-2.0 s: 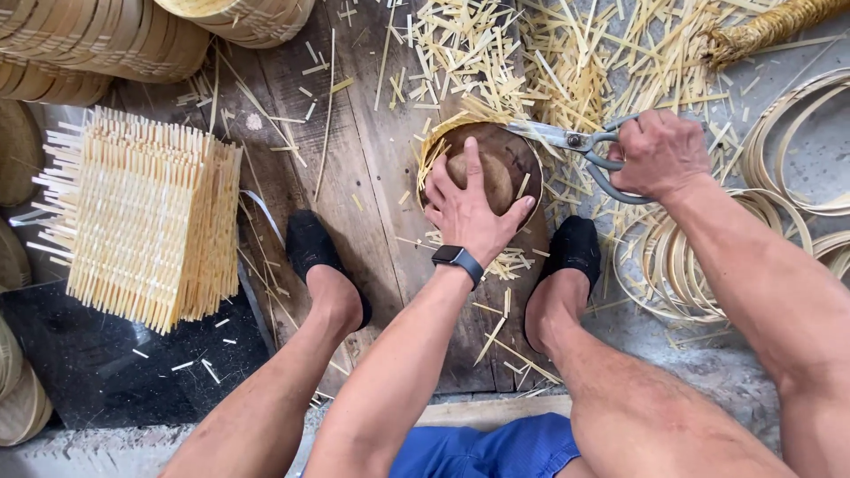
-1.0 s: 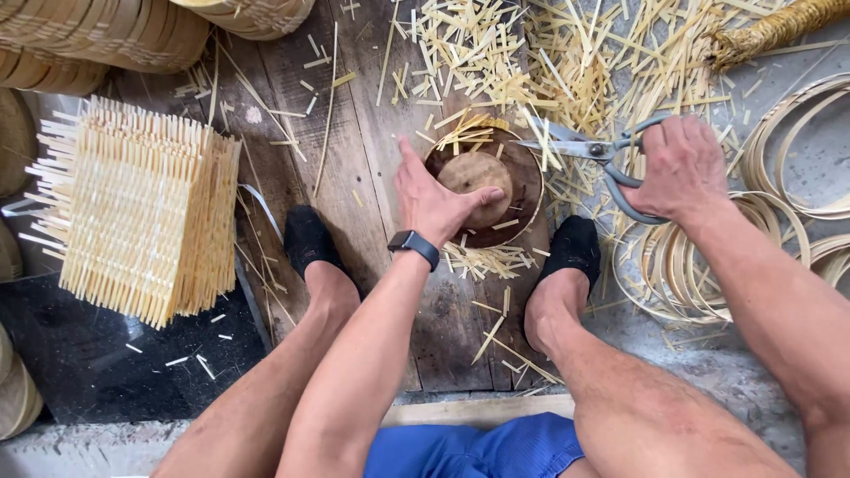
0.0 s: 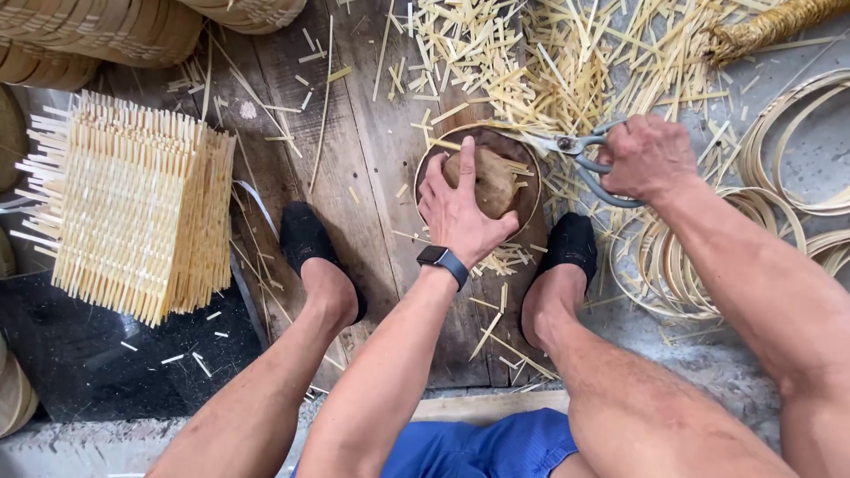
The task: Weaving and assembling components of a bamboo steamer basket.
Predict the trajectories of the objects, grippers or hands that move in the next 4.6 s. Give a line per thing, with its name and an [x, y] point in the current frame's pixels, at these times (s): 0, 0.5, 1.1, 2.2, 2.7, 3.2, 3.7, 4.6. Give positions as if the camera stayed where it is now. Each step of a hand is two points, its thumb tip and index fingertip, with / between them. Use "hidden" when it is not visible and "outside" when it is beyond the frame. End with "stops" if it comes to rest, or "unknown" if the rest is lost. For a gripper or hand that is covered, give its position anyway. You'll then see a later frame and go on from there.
large metal scissors: [567, 145] [573, 149] [580, 129] [642, 84] stops
round dark wooden mold: [479, 183] [479, 189] [473, 191] [492, 199] [494, 196] [497, 178] [519, 173] [606, 173]
round woven bamboo tray: [478, 183] [478, 190] [472, 191] [490, 200] [494, 197] [498, 177] [504, 152] [448, 173]
left hand: [510, 216]/[466, 135] [491, 232]/[505, 152] [480, 240]/[513, 172] [478, 122]/[456, 120] [438, 194]/[434, 194] [476, 228]/[479, 223] [468, 213]/[460, 177] [423, 154]/[407, 143]
right hand: [602, 157]/[622, 148] [608, 168]/[623, 150] [595, 156]/[638, 151] [546, 180]/[552, 176] [551, 197]/[556, 197] [544, 205]/[538, 209] [530, 193]/[553, 151] [627, 186]/[628, 152]

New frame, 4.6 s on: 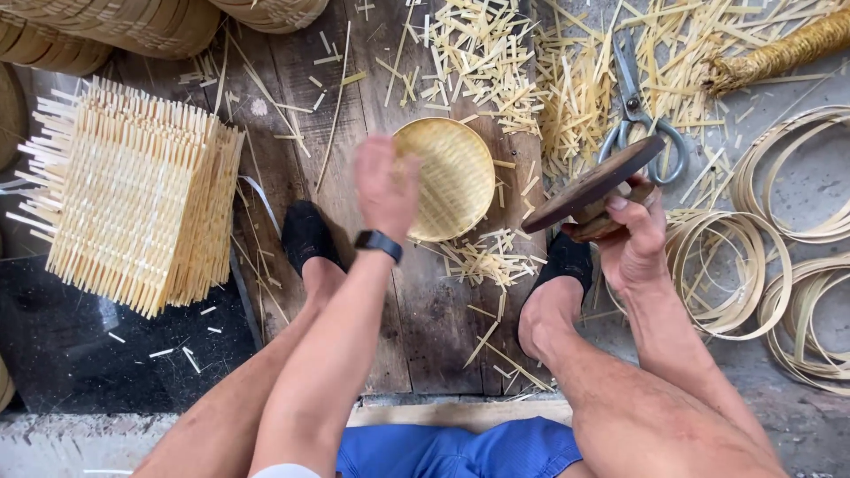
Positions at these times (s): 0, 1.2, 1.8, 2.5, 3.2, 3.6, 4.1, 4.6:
round dark wooden mold: [595, 187] [603, 200] [471, 186] [459, 173] [458, 165] [460, 168] hidden hidden
round woven bamboo tray: [438, 178] outside outside stops
woven bamboo mat: [129, 194] [129, 194] [129, 194] [100, 179] [127, 179] [52, 158] [438, 177] [444, 174]
left hand: [417, 156]/[402, 145] outside [421, 158]/[419, 145] [189, 202]/[166, 188] [223, 231]/[170, 205] [81, 178]/[94, 181] [455, 246]/[457, 214] [404, 185]/[388, 171]
right hand: [614, 201]/[616, 169] [622, 215]/[639, 183] [530, 170]/[510, 162] [511, 192]/[500, 205] [512, 191]/[505, 207] [519, 188]/[513, 198] [514, 178]/[518, 165] [514, 174]/[526, 161]

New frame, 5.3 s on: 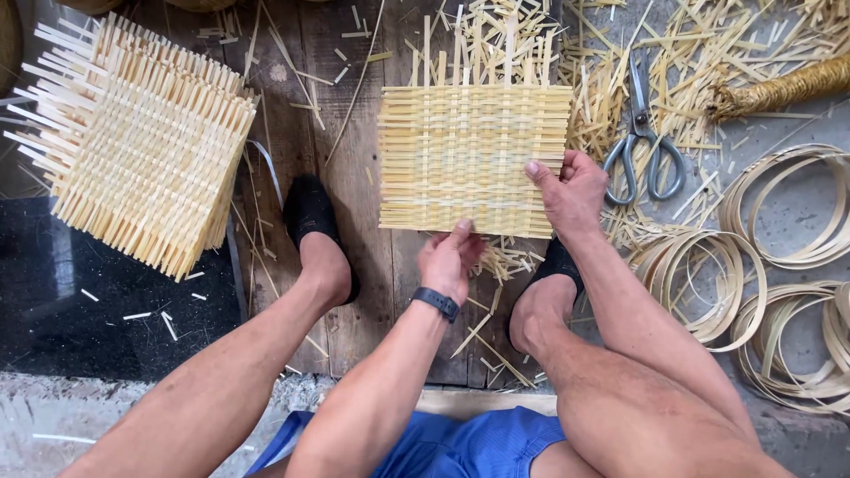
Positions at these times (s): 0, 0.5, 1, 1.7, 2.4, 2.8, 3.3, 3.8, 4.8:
thin bamboo hoop: hidden [811, 207] outside [515, 231] [558, 311] [489, 97] [472, 176] [477, 171] [479, 175]
left hand: [464, 222]/[456, 225] [461, 226]/[452, 226] [534, 233]/[534, 239] [468, 158]/[491, 159] [445, 133]/[468, 222] [366, 106]/[400, 106] [398, 105]/[393, 139] [415, 161]/[409, 160] [421, 170]/[413, 167]
right hand: [530, 164]/[542, 155] [732, 176]/[765, 178] [756, 202]/[757, 204] [509, 202]/[520, 147] [507, 215]/[493, 207] [639, 52]/[569, 108] [558, 105]/[552, 154] [538, 166]/[548, 157] [541, 171]/[550, 163]

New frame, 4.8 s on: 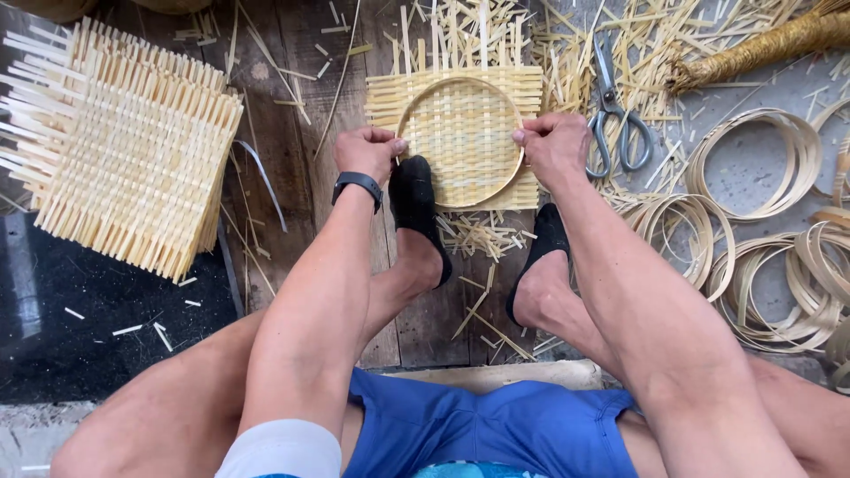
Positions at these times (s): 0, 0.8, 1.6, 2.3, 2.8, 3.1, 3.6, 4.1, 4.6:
large metal scissors: [608, 97] [608, 97] [608, 97] [608, 97] [608, 97] [602, 77] [619, 127] [575, 134] [576, 106]
round dark wooden mold: hidden hidden hidden hidden [468, 117] [468, 125] [474, 109] [458, 132] [470, 125]
woven bamboo mat: [458, 139] [458, 139] [452, 101] [453, 109] [475, 112] [477, 120] [486, 100] [465, 128] [478, 118]
thin bamboo hoop: [460, 142] [464, 142] [456, 117] [453, 119] [468, 122] [465, 125] [461, 129] [458, 133] [470, 126]
left hand: [402, 142]/[394, 140] [410, 134]/[401, 131] [450, 54]/[449, 55] [437, 59]/[422, 50] [463, 171]/[495, 158] [455, 166]/[473, 134] [497, 149]/[500, 69] [426, 102]/[406, 103] [442, 90]/[410, 73]
right hand: [516, 134]/[524, 126] [520, 120]/[529, 122] [482, 95]/[488, 91] [543, 14]/[529, 18] [607, 156]/[612, 149] [584, 150]/[611, 126] [578, 161]/[596, 173] [555, 174]/[589, 158] [576, 140]/[601, 128]

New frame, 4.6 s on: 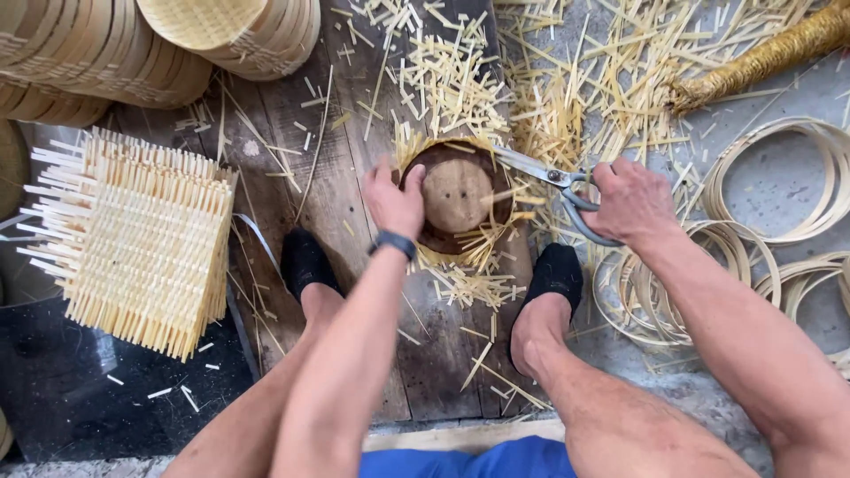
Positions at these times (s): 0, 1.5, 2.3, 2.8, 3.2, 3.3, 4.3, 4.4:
large metal scissors: [558, 178] [544, 166] [553, 165] [550, 170] [554, 167] [553, 168] [555, 173] [546, 174]
left hand: [421, 169]/[389, 155] [485, 235]/[490, 169] [488, 229]/[456, 157] [470, 239]/[487, 168] [489, 231]/[444, 156] [489, 225]/[431, 158] [482, 231]/[456, 157] [483, 238]/[472, 163]
right hand: [572, 200]/[602, 182] [557, 184]/[592, 164] [588, 176]/[605, 171] [578, 186]/[598, 175] [580, 184]/[605, 174] [565, 190]/[601, 168] [568, 200]/[601, 168] [555, 200]/[596, 172]

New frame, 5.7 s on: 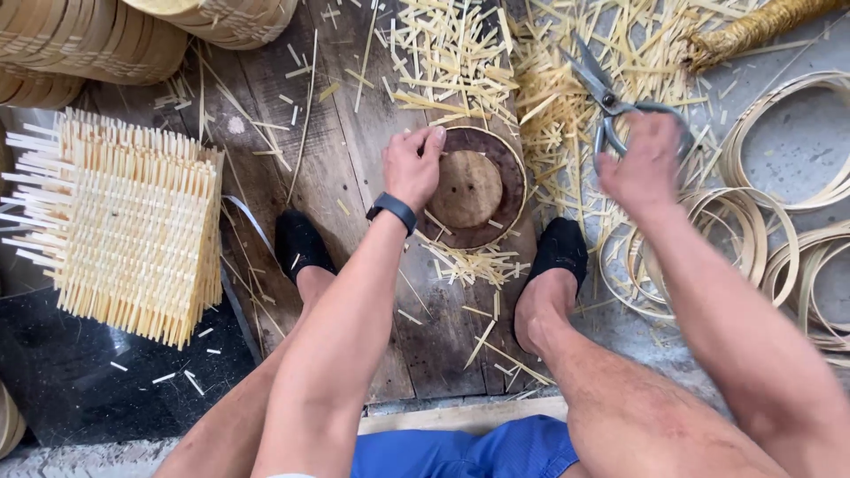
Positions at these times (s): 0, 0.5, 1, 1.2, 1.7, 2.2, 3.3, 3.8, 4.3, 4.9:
round dark wooden mold: [466, 187] [485, 193] [481, 196] [482, 193] [483, 179] [500, 187] [560, 185] [556, 190] [557, 187] [463, 168]
woven bamboo mat: [466, 187] [484, 193] [481, 195] [482, 192] [483, 178] [484, 171] [438, 147] outside outside outside
thin bamboo hoop: [466, 187] [484, 193] [481, 195] [482, 192] [483, 178] [490, 175] [438, 147] outside outside outside
left hand: [440, 133]/[432, 128] [492, 129]/[483, 124] [427, 192]/[421, 188] [428, 188]/[416, 185] [462, 219]/[461, 224] [471, 212]/[448, 174] [387, 213]/[386, 174] [251, 12]/[272, 13] outside [412, 175]/[399, 153]
right hand: [602, 155]/[635, 120] [533, 174]/[538, 169] [534, 210]/[532, 208] [535, 207]/[538, 203] [529, 207]/[526, 210] [494, 216]/[529, 165] [583, 208]/[583, 154] [584, 212]/[585, 158] [583, 207]/[586, 159] [520, 154]/[497, 159]

